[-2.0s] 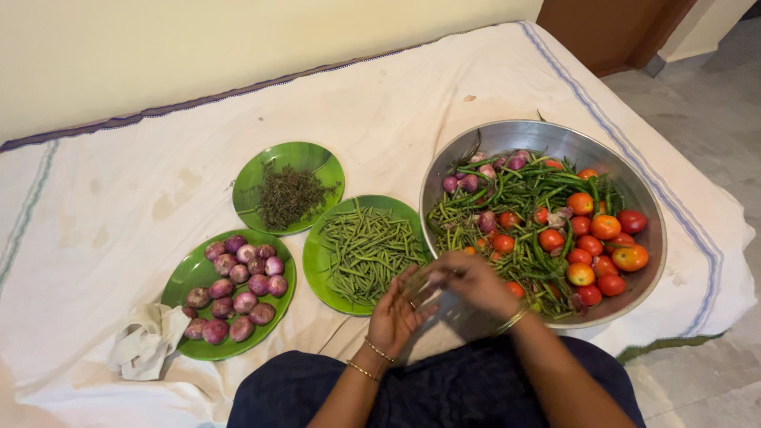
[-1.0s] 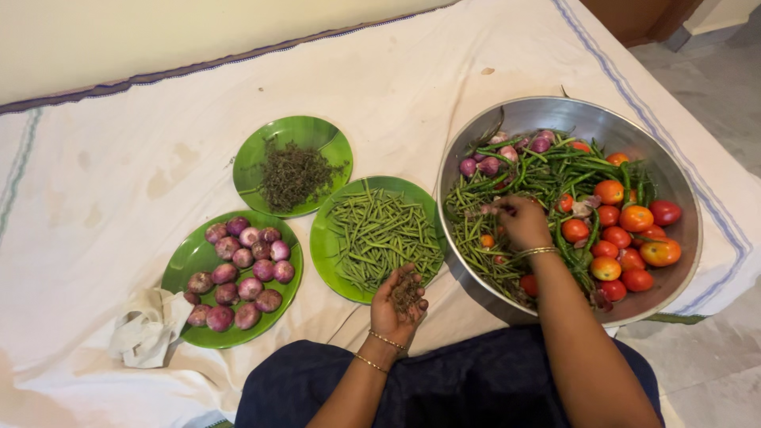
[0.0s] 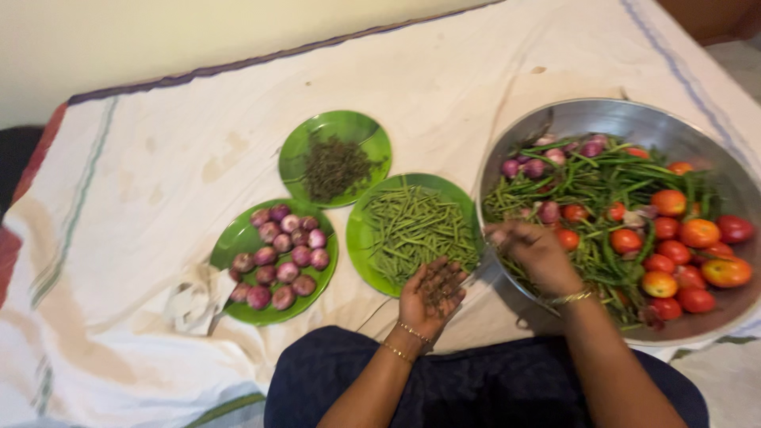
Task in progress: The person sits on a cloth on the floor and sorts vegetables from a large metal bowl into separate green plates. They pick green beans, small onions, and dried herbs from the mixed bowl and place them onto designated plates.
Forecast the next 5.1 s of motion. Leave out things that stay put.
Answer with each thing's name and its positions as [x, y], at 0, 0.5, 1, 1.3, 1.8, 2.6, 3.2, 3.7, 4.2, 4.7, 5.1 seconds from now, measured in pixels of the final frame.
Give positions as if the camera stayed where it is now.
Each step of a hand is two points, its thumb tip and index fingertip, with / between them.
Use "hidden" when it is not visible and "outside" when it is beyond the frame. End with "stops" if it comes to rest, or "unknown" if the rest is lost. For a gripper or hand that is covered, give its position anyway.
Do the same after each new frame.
handful of dried herbs: [440, 285] [417, 283] [324, 159] [328, 164] hidden hidden hidden hidden hidden hidden hidden
handful of green beans: hidden hidden hidden hidden hidden hidden hidden [506, 238] [523, 223] [526, 217] [525, 217]
left hand: [422, 266]/[444, 262] [410, 262]/[421, 265] [311, 146]/[320, 158] [333, 181]/[333, 179] [449, 258]/[451, 248] [451, 255]/[456, 251] [435, 245]/[443, 253] [441, 246]/[446, 254] stops
right hand: [495, 240]/[487, 234] [483, 244]/[477, 235] [516, 215]/[512, 206] [536, 209]/[531, 201] [523, 247]/[531, 245] [495, 234]/[492, 231] [502, 248]/[502, 244] [504, 242]/[503, 236] [510, 234]/[527, 234] [515, 224]/[524, 226] [535, 204]/[521, 206]

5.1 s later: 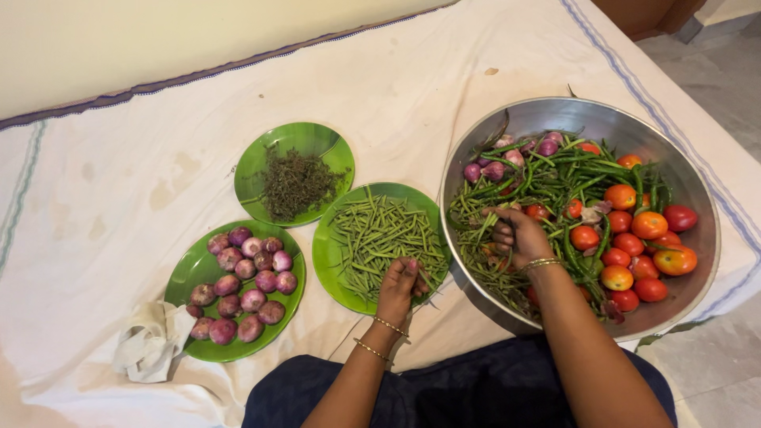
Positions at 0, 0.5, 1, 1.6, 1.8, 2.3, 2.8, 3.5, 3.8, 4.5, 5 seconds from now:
handful of green beans: [491, 222] [497, 226] [434, 284] [423, 291] [421, 295] [433, 309] [390, 264] [363, 248] [370, 245] hidden hidden
small bunch of green beans: hidden hidden hidden hidden hidden hidden hidden hidden [481, 242] [440, 256] [433, 255]
left hand: [413, 262]/[420, 268] [404, 266]/[414, 273] [408, 267]/[433, 267] [411, 275]/[421, 277] [417, 281]/[434, 274] [425, 277]/[444, 283] [371, 245]/[395, 245] [345, 234]/[352, 223] [352, 235]/[352, 220] [441, 268]/[441, 252] [421, 258]/[426, 255]
right hand: [500, 209]/[486, 212] [500, 208]/[497, 218] [437, 278]/[438, 281] [412, 290]/[419, 277] [410, 288]/[415, 277] [413, 274]/[411, 261] [517, 212]/[513, 207] [488, 274]/[485, 268] [481, 246]/[485, 241] [453, 260]/[446, 246] [466, 257]/[446, 236]

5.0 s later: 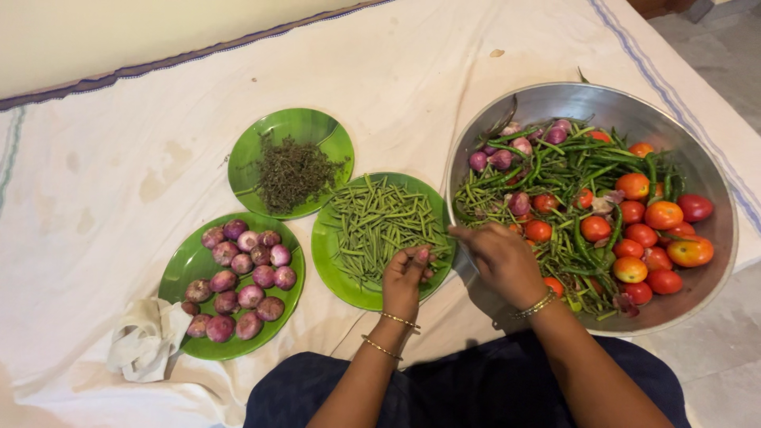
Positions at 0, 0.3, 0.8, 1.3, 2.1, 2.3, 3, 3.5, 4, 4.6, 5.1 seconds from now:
small bunch of green beans: [438, 250] [439, 254] [432, 253] [432, 252] [433, 250] [428, 250] [417, 260] [423, 270] [429, 272] [425, 281] [434, 283]
green bean pod: hidden hidden hidden hidden hidden hidden [498, 235] [518, 212] [487, 223] [433, 274] [430, 277]
left hand: [425, 253]/[430, 250] [435, 258]/[442, 253] [416, 248]/[426, 247] [418, 248]/[427, 245] [419, 245]/[428, 242] [413, 245]/[423, 242] [408, 247]/[417, 247] [420, 254]/[427, 245] [425, 253]/[436, 248] [413, 249]/[428, 252] [414, 252]/[441, 256]
right hand: [474, 254]/[453, 231] [450, 261]/[446, 247] [538, 285]/[536, 283] [487, 282]/[498, 279] [483, 285]/[501, 285] [500, 234]/[506, 237] [500, 243]/[502, 234] [506, 218]/[509, 214] [493, 232]/[482, 223] [433, 274]/[430, 263] [476, 229]/[471, 224]

